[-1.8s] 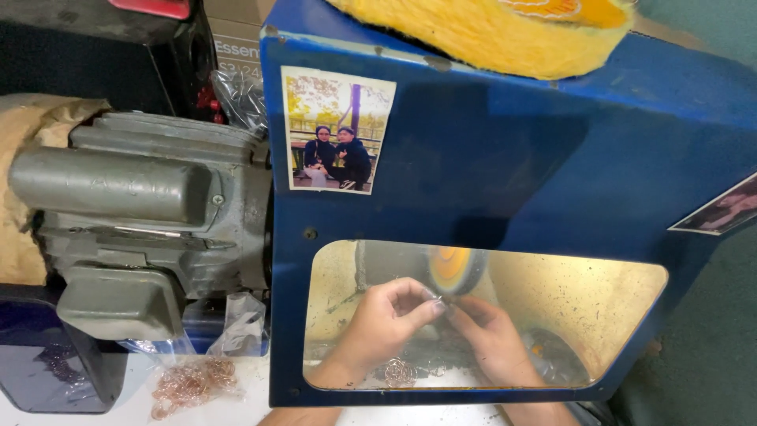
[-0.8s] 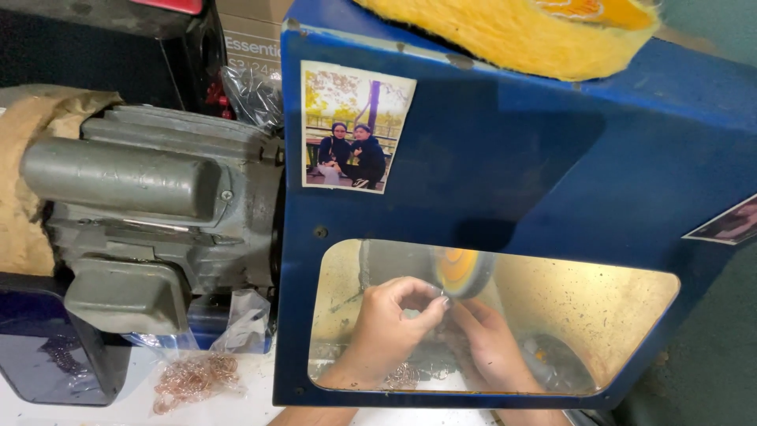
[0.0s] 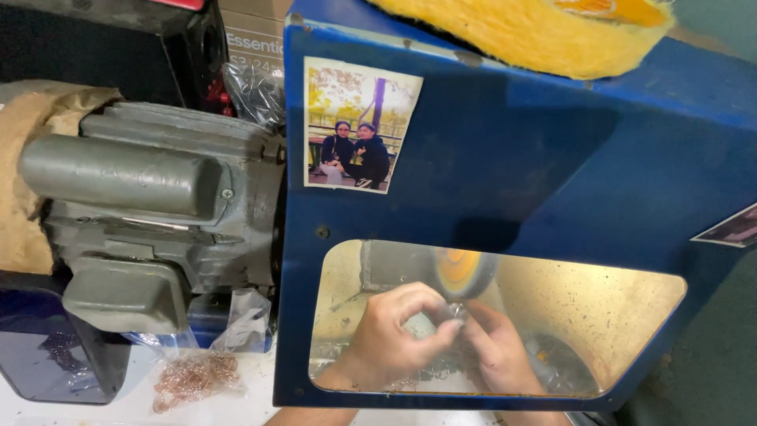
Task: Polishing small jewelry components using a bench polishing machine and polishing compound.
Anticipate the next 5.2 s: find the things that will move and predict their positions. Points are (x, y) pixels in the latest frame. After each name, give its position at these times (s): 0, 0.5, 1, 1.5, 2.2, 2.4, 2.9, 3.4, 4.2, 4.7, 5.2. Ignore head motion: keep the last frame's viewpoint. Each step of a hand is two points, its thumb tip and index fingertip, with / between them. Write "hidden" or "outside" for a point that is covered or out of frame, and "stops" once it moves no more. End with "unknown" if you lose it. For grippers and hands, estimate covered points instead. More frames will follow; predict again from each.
thin metal ring: (457, 311) (451, 308) (449, 300) (452, 309) (449, 311) (450, 309) (445, 300) (442, 292) (444, 300) stops
left hand: (457, 322)/(448, 322) (451, 312)/(438, 320) (447, 303)/(442, 313) (448, 316)/(441, 322) (443, 312)/(441, 311) (441, 309)/(439, 313) (444, 303)/(440, 314) (444, 296)/(442, 308) (443, 311)/(436, 311) stops
right hand: (461, 314)/(443, 311) (451, 313)/(432, 312) (450, 307)/(432, 303) (455, 315)/(444, 315) (451, 324)/(448, 316) (452, 319)/(449, 314) (448, 310)/(438, 304) (449, 303)/(440, 303) (451, 307)/(444, 302) (452, 303)/(439, 304) (451, 309)/(441, 302)

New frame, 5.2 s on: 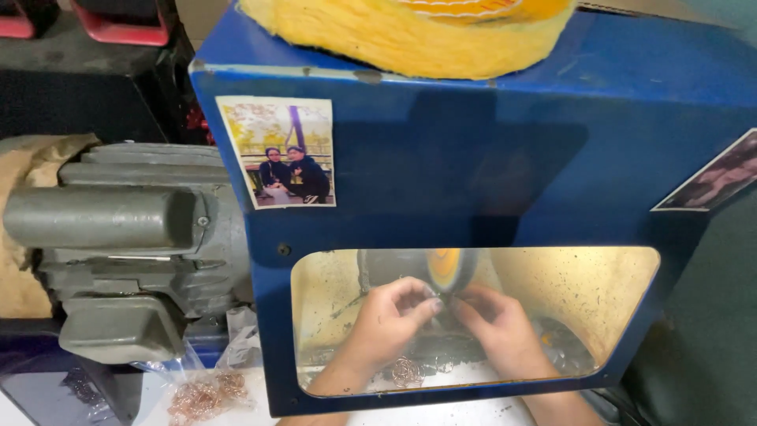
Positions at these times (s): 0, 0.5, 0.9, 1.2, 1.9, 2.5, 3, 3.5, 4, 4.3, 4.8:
right hand: (451, 303)/(441, 297) (450, 310)/(441, 301) (446, 299)/(439, 299) (448, 303)/(442, 296) (450, 298)/(441, 293) (454, 303)/(446, 298) (451, 318)/(449, 312) (455, 312)/(449, 304) (448, 298)/(439, 301) (447, 301)/(438, 304) (449, 296)/(446, 310)

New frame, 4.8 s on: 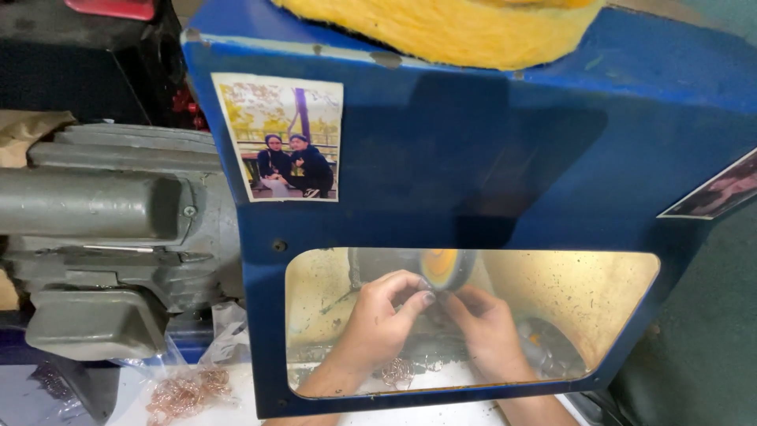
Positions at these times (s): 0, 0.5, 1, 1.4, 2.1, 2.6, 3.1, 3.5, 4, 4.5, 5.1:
left hand: (430, 293)/(436, 299) (432, 301)/(432, 303) (422, 289)/(428, 288) (430, 300)/(437, 299) (434, 294)/(441, 306) (438, 301)/(439, 300) (431, 309)/(433, 295) (431, 292)/(436, 296) (425, 303)/(428, 303) (431, 294)/(437, 299) (433, 292)/(436, 295)
right hand: (441, 294)/(437, 308) (443, 315)/(439, 305) (435, 296)/(427, 296) (438, 320)/(435, 310) (441, 310)/(436, 310) (448, 302)/(437, 294) (443, 306)/(443, 303) (444, 296)/(436, 298) (440, 305)/(438, 294) (440, 293)/(432, 291) (441, 292)/(433, 291)

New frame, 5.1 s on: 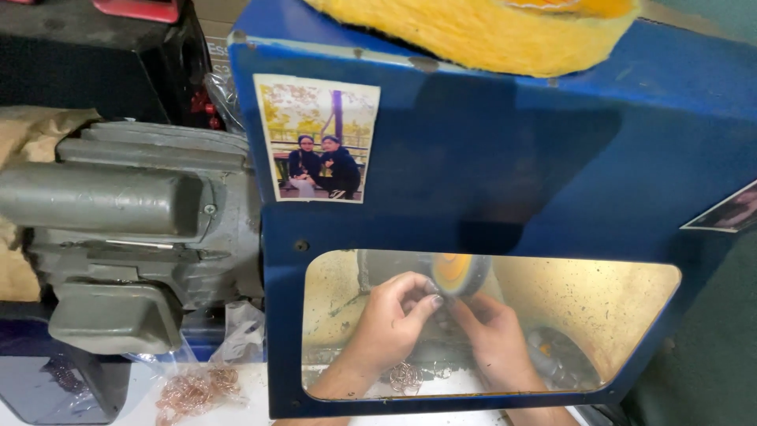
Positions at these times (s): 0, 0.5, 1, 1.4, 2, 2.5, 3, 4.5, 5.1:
thin metal ring: (440, 295) (441, 305) (438, 293) (435, 301) (448, 307) (451, 306) (455, 306) (447, 303) (440, 301)
left hand: (440, 297)/(444, 301) (434, 307)/(432, 309) (438, 296)/(441, 299) (439, 301)/(440, 306) (449, 308)/(448, 306) (447, 305)/(446, 303) (452, 311)/(454, 309) (443, 305)/(445, 306) (435, 300)/(436, 301)
right hand: (449, 298)/(439, 297) (446, 312)/(443, 302) (444, 304)/(439, 306) (439, 326)/(444, 308) (451, 309)/(449, 303) (450, 307)/(451, 305) (458, 313)/(459, 305) (449, 314)/(441, 312) (444, 312)/(442, 305)

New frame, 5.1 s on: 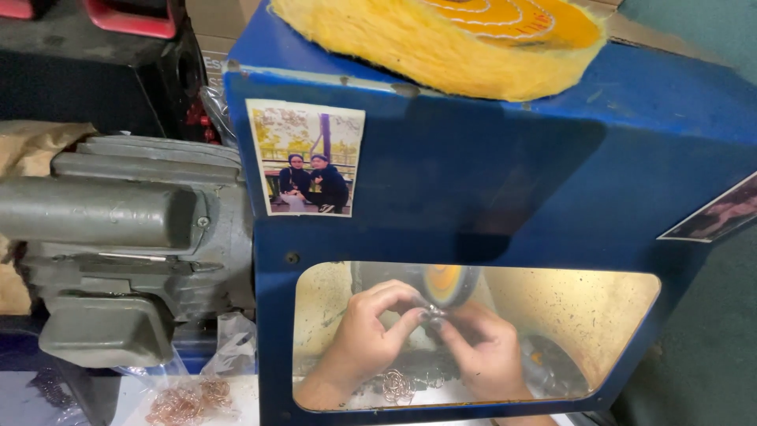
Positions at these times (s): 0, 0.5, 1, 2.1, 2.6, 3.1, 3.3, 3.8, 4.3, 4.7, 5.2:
thin metal ring: (432, 310) (429, 300) (432, 300) outside hidden hidden hidden hidden hidden hidden hidden
thin metal ring: hidden hidden hidden (395, 284) (437, 316) (419, 309) (391, 285) (396, 289) stops
green polishing compound bar: hidden hidden hidden (438, 317) (438, 317) (438, 317) (429, 315) (458, 326) (448, 325) (454, 322) (460, 316)
left hand: (426, 309)/(428, 310) (430, 302)/(432, 307) (432, 302)/(434, 313) (391, 274)/(405, 296) (431, 327)/(428, 309) (410, 308)/(408, 310) (392, 290)/(396, 290) (393, 287)/(387, 288) (399, 294)/(394, 275) (399, 298)/(398, 275) (402, 296)/(401, 276)
right hand: (435, 322)/(434, 314) (440, 310)/(433, 324) (442, 312)/(435, 316) outside (446, 324)/(445, 313) (441, 319)/(436, 310) (428, 331)/(427, 302) (446, 342)/(448, 308) (441, 332)/(435, 304) (443, 325)/(444, 310) (446, 320)/(449, 295)

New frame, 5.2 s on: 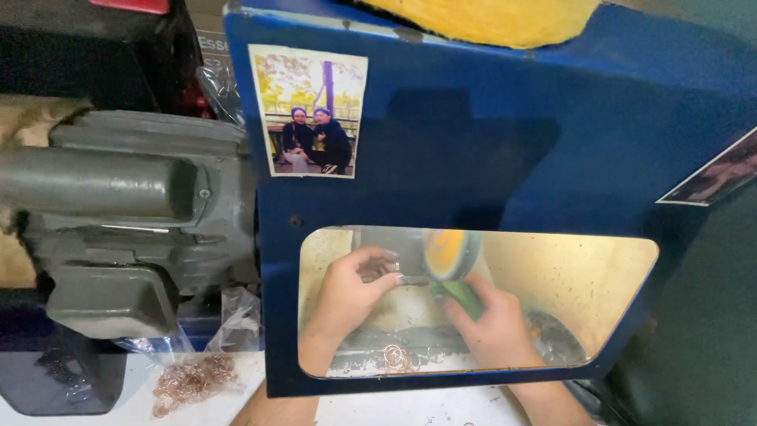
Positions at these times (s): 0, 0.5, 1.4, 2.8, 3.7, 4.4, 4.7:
thin metal ring: (396, 269) (415, 289) (432, 282) (438, 284) (436, 283) (437, 286) (442, 291)
green polishing compound bar: (458, 296) (437, 303) hidden hidden hidden hidden hidden
left hand: (401, 276)/(399, 257) (416, 295)/(415, 285) (432, 281)/(439, 290) (438, 286)/(436, 295) (436, 288)/(438, 292) (434, 288)/(434, 298) (440, 296)/(437, 301)
right hand: (444, 299)/(447, 276) (439, 302)/(435, 285) (440, 287)/(424, 293) (441, 291)/(420, 290) (440, 294)/(419, 286) (437, 293)/(416, 293) (442, 299)/(420, 302)

